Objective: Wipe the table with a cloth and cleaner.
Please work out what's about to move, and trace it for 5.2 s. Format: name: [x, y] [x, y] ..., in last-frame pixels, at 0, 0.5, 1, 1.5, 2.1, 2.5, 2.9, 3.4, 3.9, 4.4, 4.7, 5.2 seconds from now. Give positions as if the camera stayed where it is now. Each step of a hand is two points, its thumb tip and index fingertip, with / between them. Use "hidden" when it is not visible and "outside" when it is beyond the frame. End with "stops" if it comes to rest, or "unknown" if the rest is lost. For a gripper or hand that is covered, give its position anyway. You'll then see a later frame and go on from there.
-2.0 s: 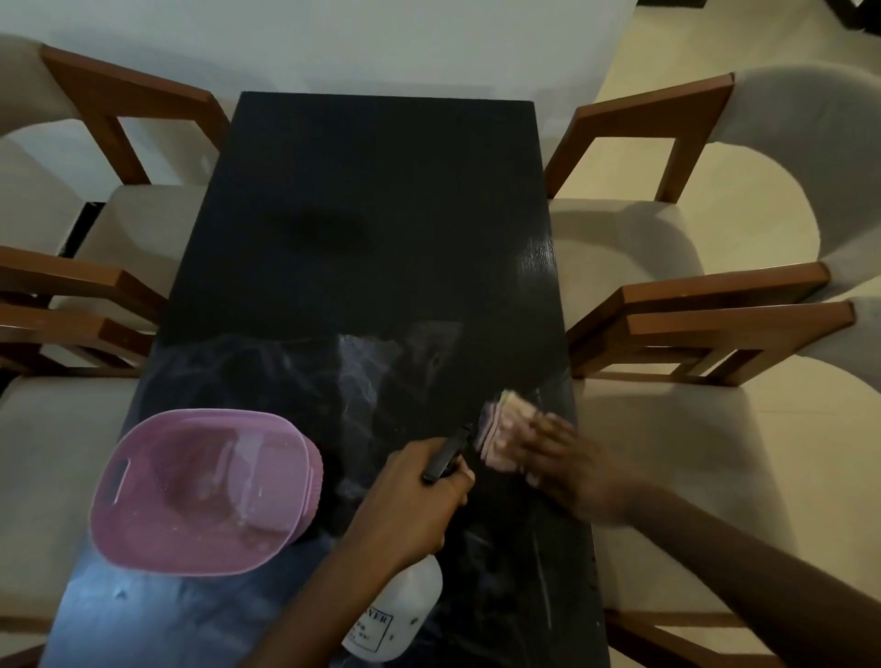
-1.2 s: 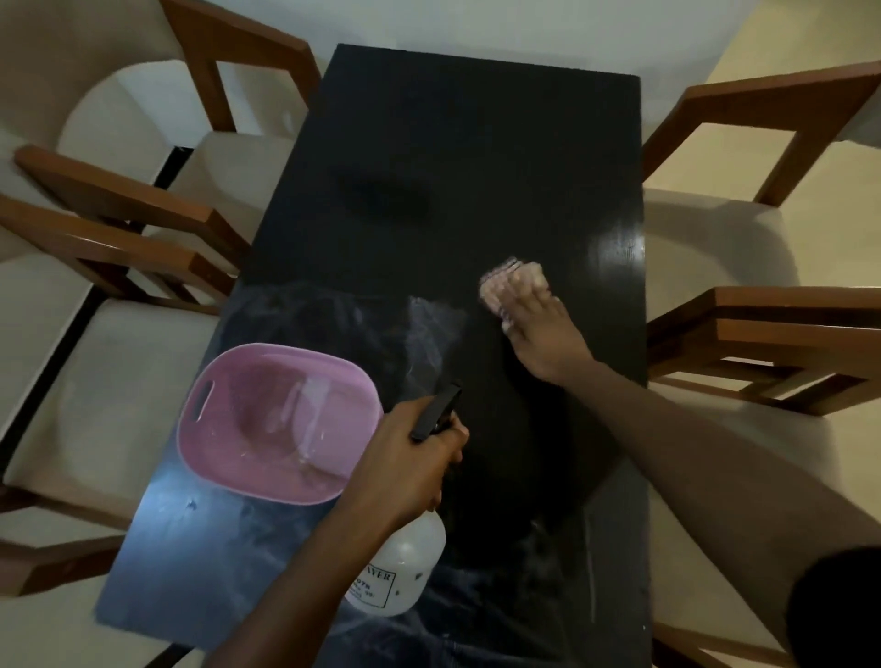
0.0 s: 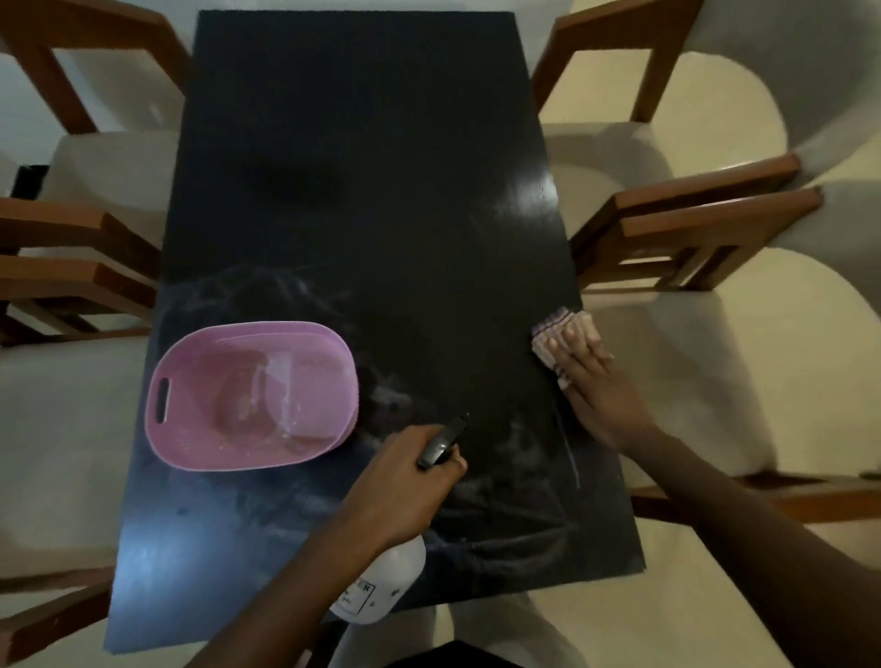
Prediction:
checkered cloth: [564, 339] [538, 477] [534, 545] [528, 518] [433, 547] [422, 336] [422, 552] [440, 577] [349, 408] [309, 386] [306, 392] [559, 382]
white spray bottle with black nozzle: [384, 567] [410, 599] [441, 635] outside outside outside outside [292, 606] [215, 407] [246, 395] [245, 395] [488, 386]
left hand: [462, 457]/[451, 472] [506, 507]/[507, 524] [538, 550]/[543, 561] [530, 584]/[535, 589] [436, 609]/[448, 634] [388, 592]/[400, 610] [373, 564]/[384, 583] [272, 522]/[276, 519] [143, 357]/[150, 340] [220, 368]/[204, 349] [228, 396]/[191, 338] [145, 408]/[147, 398]
right hand: [564, 382]/[552, 343] [575, 538]/[543, 499] [583, 630]/[546, 590] [553, 617]/[533, 561] [479, 633]/[433, 595] [433, 389]/[413, 353] [466, 639]/[419, 606] [452, 621]/[440, 558] [331, 439]/[334, 418] [284, 378]/[282, 387] [277, 394]/[274, 388] [351, 385]/[341, 383]

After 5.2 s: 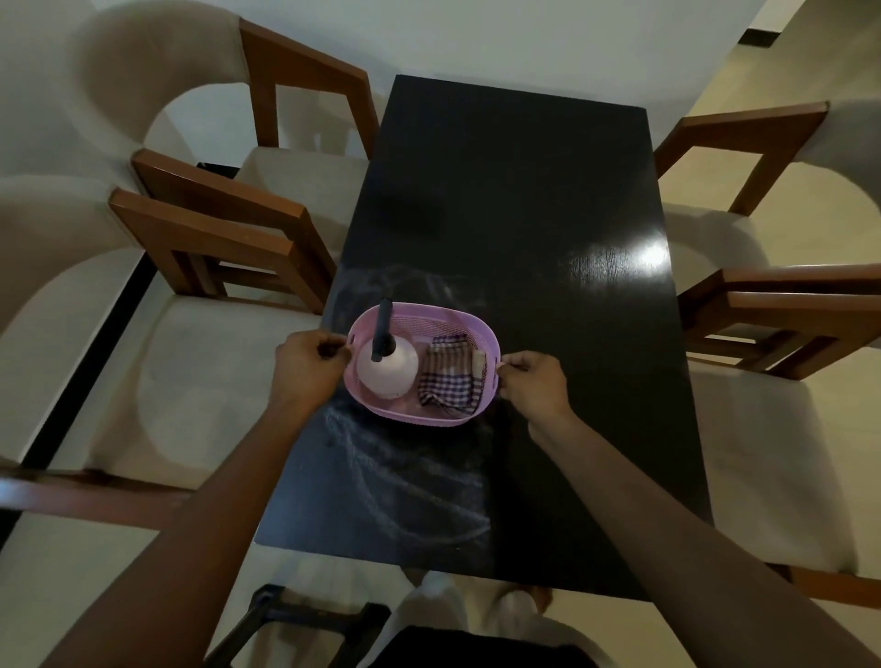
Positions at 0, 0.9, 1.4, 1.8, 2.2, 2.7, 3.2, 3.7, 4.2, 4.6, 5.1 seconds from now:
checkered cloth: [452, 373] [452, 373] [452, 373] [650, 408] [672, 419] [623, 339] [516, 363] [459, 416] [421, 398] [485, 267] [422, 292]
white spray bottle with black nozzle: [387, 362] [387, 362] [387, 362] [605, 406] [628, 396] [445, 462] [388, 513] [352, 512] [358, 470] [350, 446] [335, 443]
pink plastic basket: [421, 364] [648, 401] [653, 407] [644, 408] stops
left hand: [348, 349]/[346, 343] [577, 392]/[581, 381] [619, 419]/[595, 335] [661, 393]/[620, 344] [678, 351]/[655, 335] [485, 383]/[486, 386] [446, 419]/[440, 441] [394, 415]/[395, 432] [396, 374]/[397, 387] [384, 343]/[385, 362] [359, 333]/[360, 352]
right hand: [499, 370]/[494, 366] [734, 413]/[725, 407] [719, 400]/[723, 376] [643, 422]/[635, 392] [665, 418]/[656, 397] [674, 318]/[627, 321] [515, 363]/[516, 333] [467, 460]/[443, 415] [411, 440]/[398, 408] [464, 289]/[469, 265] [420, 320]/[411, 302]

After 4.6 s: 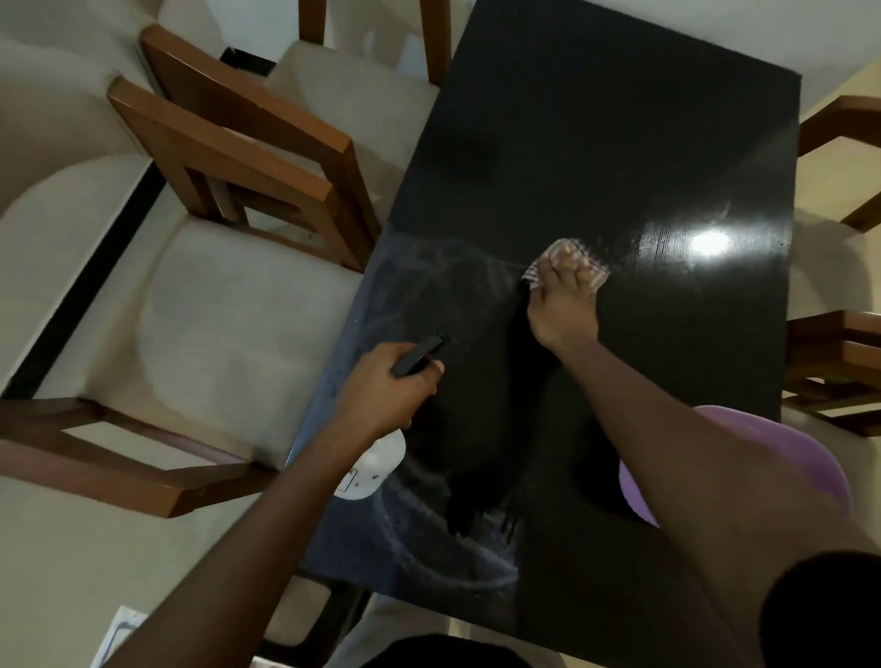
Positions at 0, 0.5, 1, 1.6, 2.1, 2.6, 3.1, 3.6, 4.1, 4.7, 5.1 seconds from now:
checkered cloth: [566, 267] [481, 282] [392, 354] [339, 336] [390, 285] [499, 459] [585, 545] [533, 547] [423, 553] [375, 522] [372, 471]
white spray bottle with black nozzle: [372, 457] [353, 444] [335, 451] [310, 483] [308, 538] [380, 644] outside outside outside outside outside
left hand: [436, 360]/[433, 383] [405, 338]/[403, 360] [372, 340]/[375, 353] [344, 364]/[344, 376] [344, 417]/[345, 434] [441, 533]/[436, 548] outside [424, 665]/outside [378, 614]/[379, 639] [335, 575]/[335, 591] [320, 557]/[319, 570]
right hand: [535, 289]/[544, 259] [476, 321]/[466, 292] [401, 405]/[369, 380] [365, 391]/[345, 378] [392, 325]/[371, 290] [495, 514]/[476, 464] [588, 613]/[564, 556] [539, 608]/[515, 557] [449, 605]/[410, 573] [392, 580]/[358, 551] [367, 539]/[344, 490]

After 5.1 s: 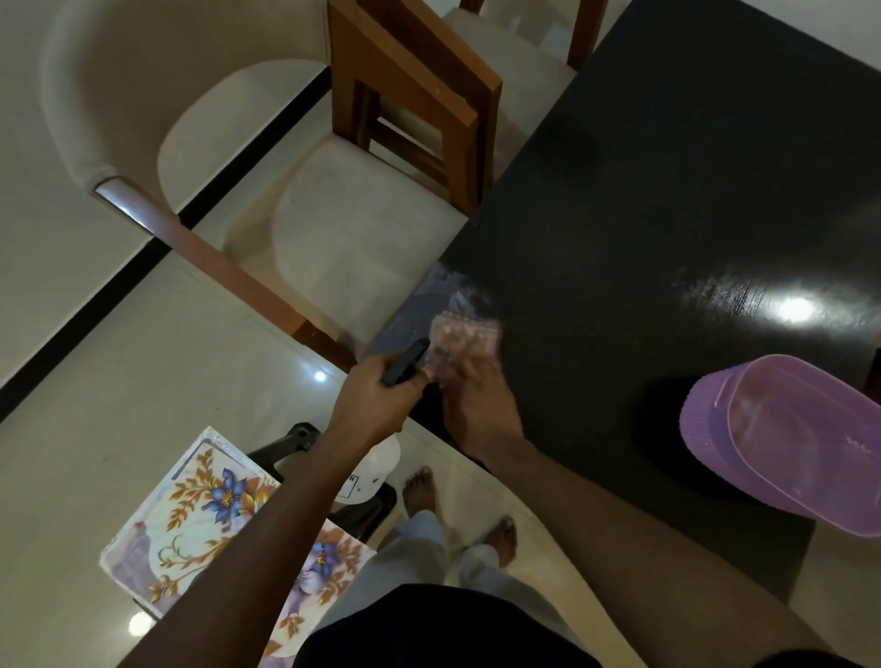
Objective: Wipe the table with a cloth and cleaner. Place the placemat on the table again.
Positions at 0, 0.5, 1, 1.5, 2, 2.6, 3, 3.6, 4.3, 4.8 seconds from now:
checkered cloth: [463, 344] [495, 276] [462, 257] [435, 393] [555, 442] [716, 474] outside [820, 470] [815, 467] [811, 464]
white spray bottle with black nozzle: [369, 466] [351, 459] [335, 461] [350, 454] [436, 443] [631, 429] [871, 449] [799, 443] [763, 427] [763, 427]
left hand: [427, 369]/[420, 383] [398, 358]/[391, 371] [380, 358]/[375, 370] [401, 356]/[394, 372] [519, 371]/[513, 377] [749, 395]/[723, 386] outside outside/[878, 404] [764, 422]/[777, 381] [341, 604]/[341, 578]
right hand: [447, 396]/[438, 351] [472, 313]/[481, 274] [455, 292]/[445, 257] [447, 442]/[414, 403] [558, 441]/[592, 413] [722, 467]/[720, 434] outside [826, 450]/[816, 451] outside [434, 600]/[421, 576]

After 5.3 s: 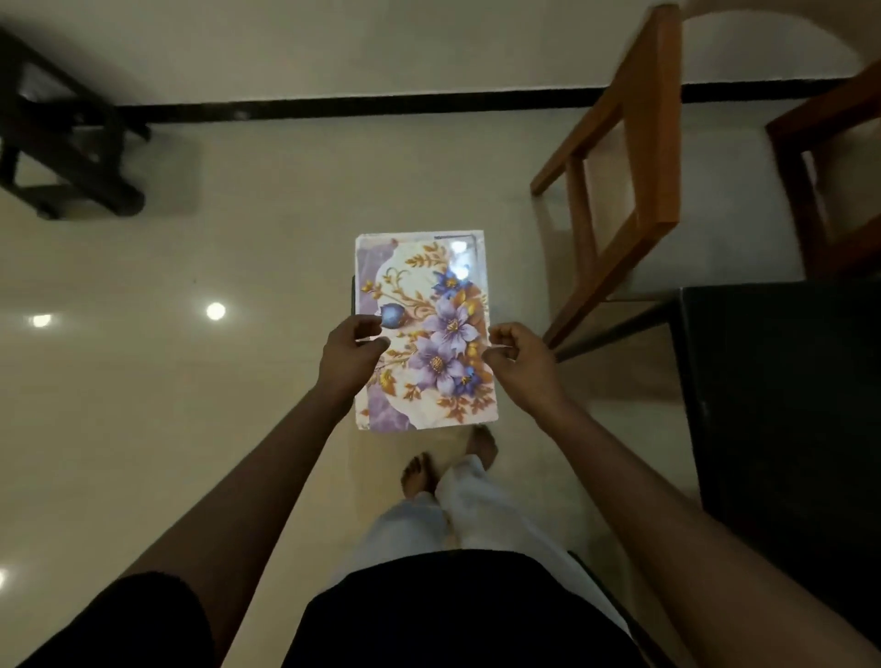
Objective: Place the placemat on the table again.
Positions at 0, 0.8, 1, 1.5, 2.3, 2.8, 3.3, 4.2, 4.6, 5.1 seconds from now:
pink plastic basket: outside outside outside outside outside outside outside outside outside [862, 434]
floral placemat: [424, 331] [423, 324] [419, 328] [438, 322] [818, 416] outside [853, 404] stops
stack of floral placemats: [424, 331] [423, 322] [420, 328] [439, 322] [794, 404] [848, 409] [815, 400] stops
left hand: [385, 343]/[383, 327] [360, 336]/[369, 334] [357, 339]/[362, 339] [368, 317]/[368, 320] [784, 311]/[830, 300] outside [879, 325]/[864, 307] outside outside [758, 366]/[799, 349]
right hand: [485, 354]/[488, 340] [466, 330]/[473, 330] [462, 326]/[464, 322] [487, 324]/[484, 310] outside outside outside outside outside outside

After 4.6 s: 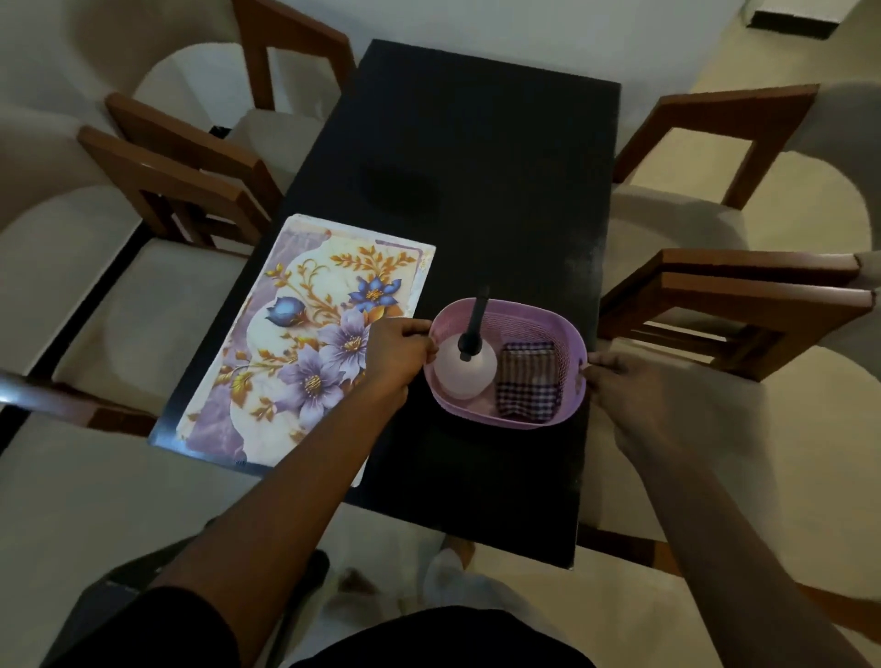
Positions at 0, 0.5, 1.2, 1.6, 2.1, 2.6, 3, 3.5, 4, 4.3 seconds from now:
pink plastic basket: [507, 364] [191, 469] outside outside outside hidden hidden hidden hidden hidden
floral placemat: [312, 342] [312, 342] [312, 342] [312, 342] [312, 342] [312, 342] [316, 347] [316, 347] [370, 249] [391, 186]
left hand: [430, 353]/[443, 330] [91, 533]/[83, 500] outside outside outside [191, 411]/[191, 398] [223, 417]/[205, 405] [225, 417]/[224, 417] [251, 319]/[259, 298] [288, 217]/[296, 205]
right hand: [586, 370]/[580, 366] [293, 414]/[282, 406] [80, 651]/[59, 658] [108, 632]/[92, 637] [134, 604]/[134, 587] [356, 446]/[369, 425] [359, 455]/[364, 438] [352, 444]/[355, 428] [404, 326]/[408, 313] [429, 232]/[425, 223]

